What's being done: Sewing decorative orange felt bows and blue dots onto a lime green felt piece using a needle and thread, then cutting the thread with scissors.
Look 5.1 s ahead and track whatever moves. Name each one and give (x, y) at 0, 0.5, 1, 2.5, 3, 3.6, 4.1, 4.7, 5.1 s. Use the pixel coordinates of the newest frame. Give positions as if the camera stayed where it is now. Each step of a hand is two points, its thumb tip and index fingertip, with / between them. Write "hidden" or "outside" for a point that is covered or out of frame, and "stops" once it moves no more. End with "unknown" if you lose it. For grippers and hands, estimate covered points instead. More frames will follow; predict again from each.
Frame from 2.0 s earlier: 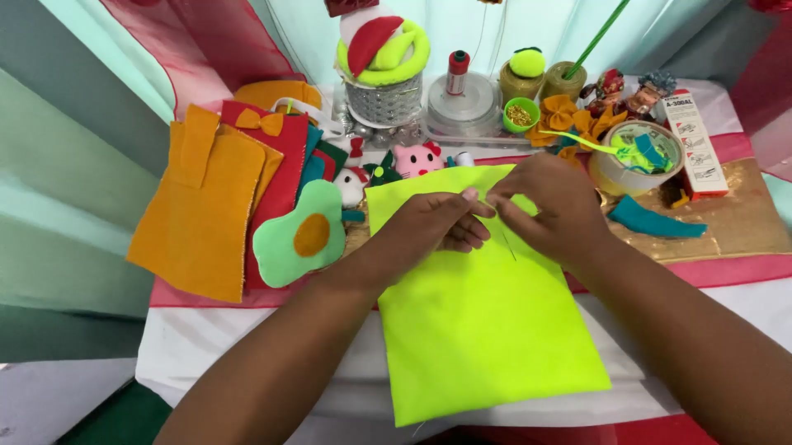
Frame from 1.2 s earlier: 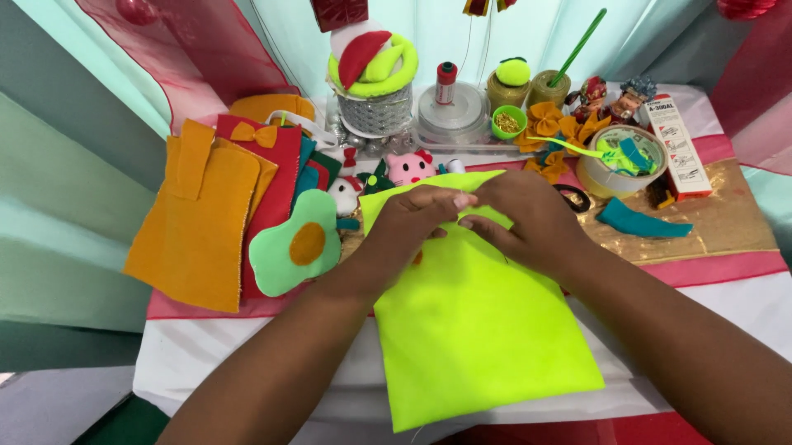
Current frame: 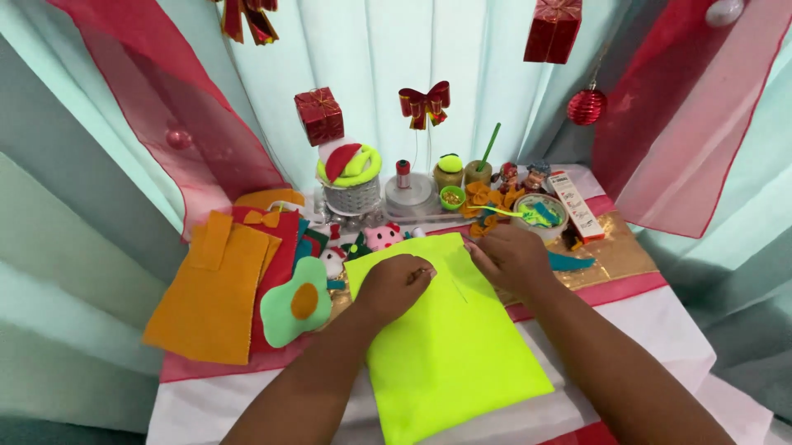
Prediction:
left hand: (428, 269)/(432, 267) (428, 267)/(434, 264) (425, 251)/(428, 249) (427, 257)/(434, 257) (435, 269)/(440, 272) stops
right hand: (469, 244)/(478, 248) (464, 256)/(469, 261) (453, 260)/(447, 251) (455, 260)/(455, 257) (451, 274)/(450, 274) (454, 267)/(447, 260) (449, 265)/(450, 255) (448, 263)/(444, 259) (448, 265)/(446, 250)

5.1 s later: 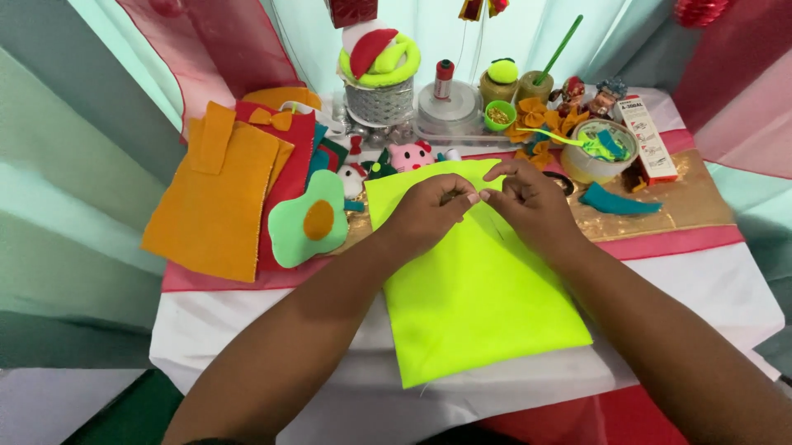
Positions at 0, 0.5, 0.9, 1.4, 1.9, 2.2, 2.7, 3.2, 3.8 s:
left hand: (467, 197)/(477, 199) (469, 193)/(476, 196) (465, 190)/(470, 193) (465, 194)/(471, 200) (470, 205)/(473, 192) (470, 203)/(473, 192) (462, 195)/(467, 193) (430, 163)/(439, 166) (359, 118)/(364, 123)
right hand: (487, 194)/(487, 175) (488, 195)/(478, 183) (488, 198)/(477, 188) (488, 193)/(479, 189) (489, 187)/(481, 185) (487, 191)/(479, 190) (485, 197)/(477, 188) (496, 192)/(489, 185) (583, 142)/(573, 138)

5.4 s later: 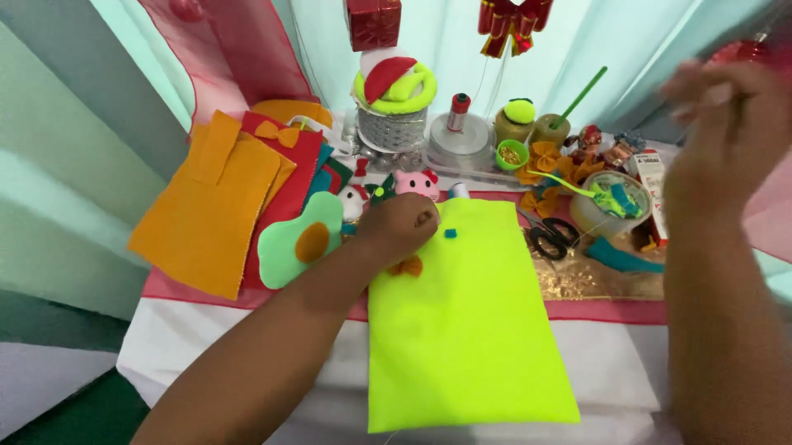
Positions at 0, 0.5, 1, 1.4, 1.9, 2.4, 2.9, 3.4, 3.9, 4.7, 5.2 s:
orange felt bow: hidden hidden hidden hidden hidden hidden (500, 237) (497, 265) stops
sewing needle with thread: hidden (542, 220) (549, 234) (564, 243) (565, 239) (532, 221) hidden hidden hidden (549, 253) hidden
left hand: (430, 220)/(429, 230) (388, 161)/(392, 168) (398, 169)/(386, 130) (400, 185)/(416, 150) (401, 176)/(366, 113) (413, 182)/(421, 148) (392, 289)/(405, 268) (387, 229)/(395, 232) (417, 220)/(437, 211) (437, 224)/(434, 232) (419, 225)/(425, 227)
right hand: (723, 86)/(700, 76) (592, 152)/(578, 153) (603, 143)/(595, 147) (615, 173)/(610, 177) (569, 164)/(573, 166) (556, 161)/(566, 167) (516, 231)/(509, 227) (511, 258)/(495, 251) (534, 230)/(526, 235) (562, 219)/(556, 221) (514, 266)/(500, 271)

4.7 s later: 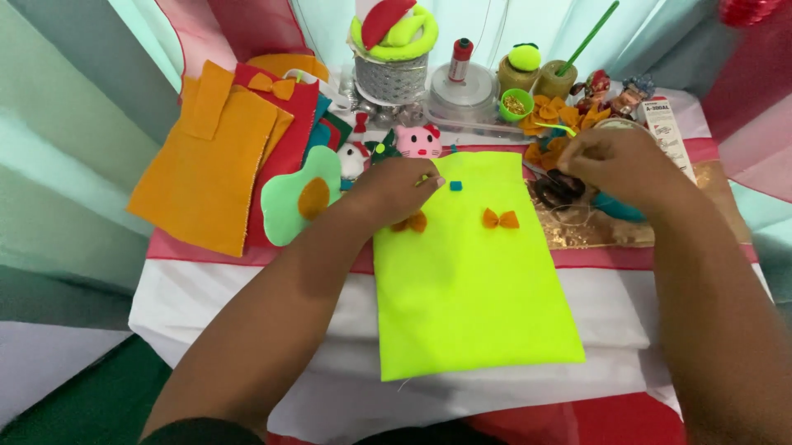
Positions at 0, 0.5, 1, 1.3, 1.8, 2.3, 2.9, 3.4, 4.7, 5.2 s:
lime green felt pouch: (470, 263) (470, 263) (470, 263) (473, 265) (473, 274) (471, 276) (472, 279) (452, 294) stops
orange felt bow: (500, 219) (498, 219) (498, 214) (505, 219) (505, 219) (505, 219) (502, 221) (487, 246) (487, 221) (487, 221)
left hand: (439, 176)/(435, 185) (420, 176)/(426, 180) (430, 183)/(436, 186) (437, 181)/(451, 181) (433, 193)/(445, 181) (487, 195)/(490, 153) (506, 212)/(499, 203) (492, 235)/(490, 221) (440, 215)/(435, 219) (469, 197)/(478, 197)
right hand: (565, 164)/(559, 168) (516, 215)/(502, 222) (512, 210)/(498, 208) (518, 189)/(500, 170) (525, 179)/(521, 184) (519, 181)/(518, 183) (533, 174)/(529, 154) (518, 161)/(495, 153) (523, 188)/(513, 203) (497, 197)/(489, 212)

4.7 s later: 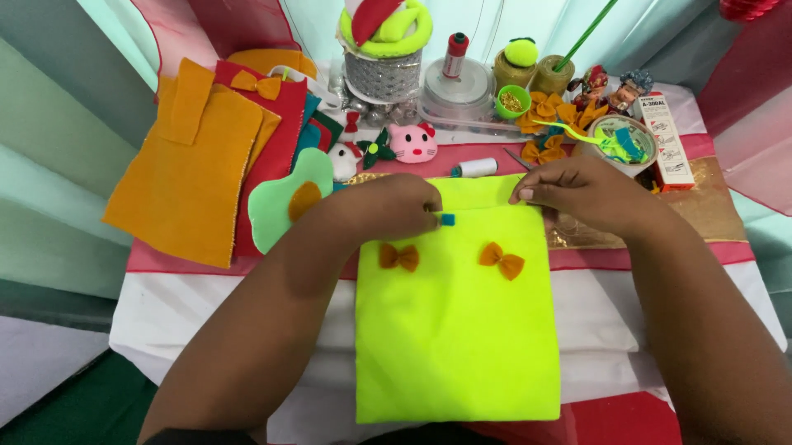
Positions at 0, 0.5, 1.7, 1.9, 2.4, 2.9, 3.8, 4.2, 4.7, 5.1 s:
lime green felt pouch: (455, 303) (451, 307) (465, 202) (449, 202) (448, 209) (457, 204) stops
orange felt bow: (501, 260) (501, 260) (501, 260) (501, 260) (501, 260) (501, 260) (499, 237) (489, 241) stops
left hand: (439, 223)/(434, 226) (469, 204)/(477, 203) (364, 143)/(393, 100) (355, 124)/(388, 92) (441, 174)/(444, 133) (478, 290)/(464, 186) (470, 274)/(459, 173) (466, 273)/(460, 173) (466, 222)/(470, 208) (479, 239)/(482, 233)
right hand: (524, 193)/(513, 208) (498, 203)/(490, 219) (587, 127)/(587, 137) (539, 178)/(540, 191) (534, 196)/(542, 209) (560, 181)/(541, 195) (504, 222)/(489, 212) (494, 230)/(486, 218) (582, 210)/(569, 237) (543, 191)/(538, 213)

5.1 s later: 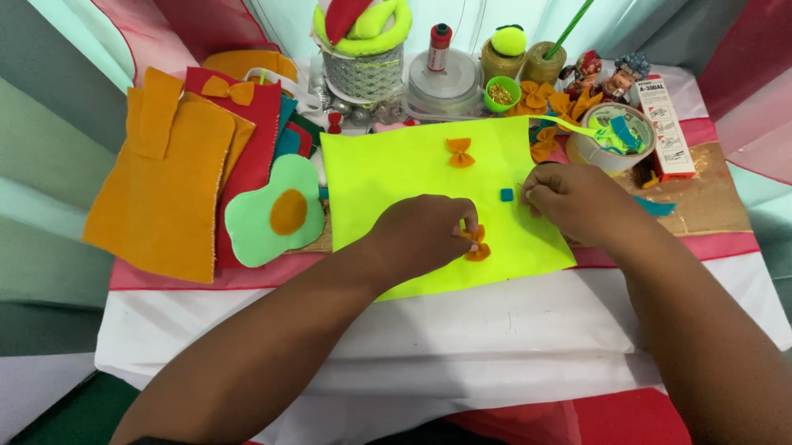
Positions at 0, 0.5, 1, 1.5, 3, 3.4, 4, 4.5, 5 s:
right hand: (533, 186)/(529, 209) (539, 216)/(523, 219) (534, 215)/(519, 217) (533, 210)/(518, 215) (532, 238)/(502, 231) (534, 233)/(499, 238) (532, 226)/(505, 231) (535, 229)/(512, 233) (520, 233)/(492, 229)

